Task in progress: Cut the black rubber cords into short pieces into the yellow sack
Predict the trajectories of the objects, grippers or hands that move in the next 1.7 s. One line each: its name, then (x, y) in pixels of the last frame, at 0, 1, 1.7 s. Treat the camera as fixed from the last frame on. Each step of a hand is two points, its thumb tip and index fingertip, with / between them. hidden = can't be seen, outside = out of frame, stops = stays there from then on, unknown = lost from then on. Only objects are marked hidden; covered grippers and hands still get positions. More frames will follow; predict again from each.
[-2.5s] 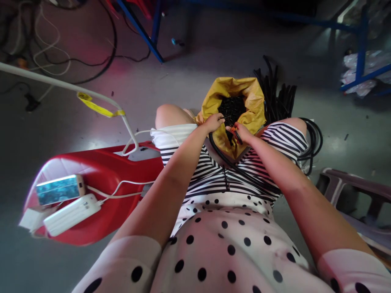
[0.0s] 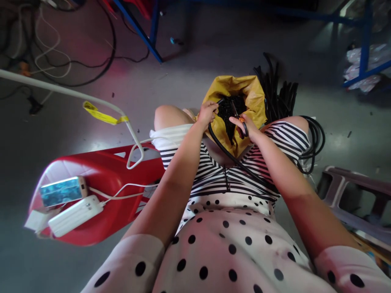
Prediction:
left hand: (217, 104)/(216, 105) (224, 111)/(223, 112) (224, 111)/(224, 113)

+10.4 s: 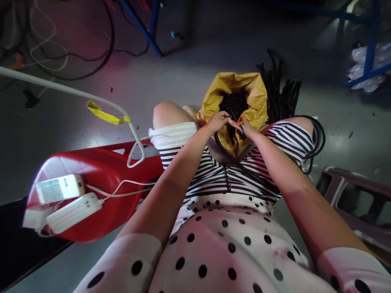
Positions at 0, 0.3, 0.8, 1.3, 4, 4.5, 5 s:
orange-handled scissors: (237, 125) (236, 126) (238, 125) (237, 122) hidden hidden (234, 139)
long black rubber cord: (234, 161) (234, 161) (236, 160) (235, 160) (244, 165) (252, 161) (241, 157)
left hand: (229, 119)/(229, 119) (229, 118)/(228, 120) (226, 117)/(226, 120) (225, 113)/(225, 114) (231, 118)/(229, 121) (211, 98)/(212, 104) (222, 100)/(220, 104)

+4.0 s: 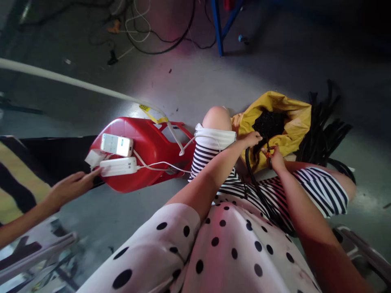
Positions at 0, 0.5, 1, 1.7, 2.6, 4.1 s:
orange-handled scissors: hidden hidden (259, 162) (274, 152) stops
long black rubber cord: (257, 187) (266, 188) (258, 180) (252, 185) (249, 186) (249, 186)
left hand: (262, 139)/(260, 141) (253, 115)/(252, 120) (264, 122)/(259, 125) (269, 132)/(265, 132) stops

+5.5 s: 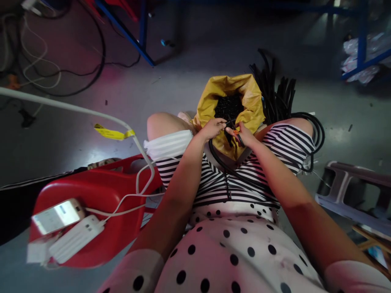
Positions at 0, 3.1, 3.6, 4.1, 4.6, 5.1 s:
orange-handled scissors: (235, 132) (237, 128) (234, 132) (234, 124) (235, 121) (237, 120)
long black rubber cord: (232, 171) (238, 161) (231, 178) (233, 172) (234, 165) (233, 166)
left hand: (225, 126)/(228, 126) (205, 109)/(205, 111) (235, 122)/(231, 125) unknown
right hand: (223, 130)/(233, 128) (222, 135)/(232, 126) (225, 135)/(230, 125) (227, 129)/(232, 121) (224, 121)/(235, 121) (226, 119)/(236, 123)

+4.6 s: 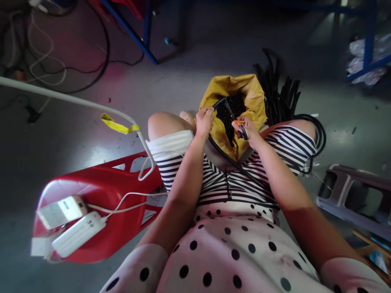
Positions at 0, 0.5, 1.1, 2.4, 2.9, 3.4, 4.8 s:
orange-handled scissors: (237, 121) (238, 121) (238, 121) (236, 128) (235, 130) stops
left hand: (215, 105)/(214, 111) (221, 107)/(218, 115) (223, 106)/(220, 116) (223, 118)/(224, 115) (222, 121)/(225, 118) (224, 124)/(227, 121) (225, 125)/(225, 124)
right hand: (226, 122)/(237, 121) (228, 120)/(238, 123) (227, 120)/(237, 123) (224, 127)/(237, 128) (222, 131)/(237, 130) (223, 129)/(238, 129) (224, 134)/(236, 131)

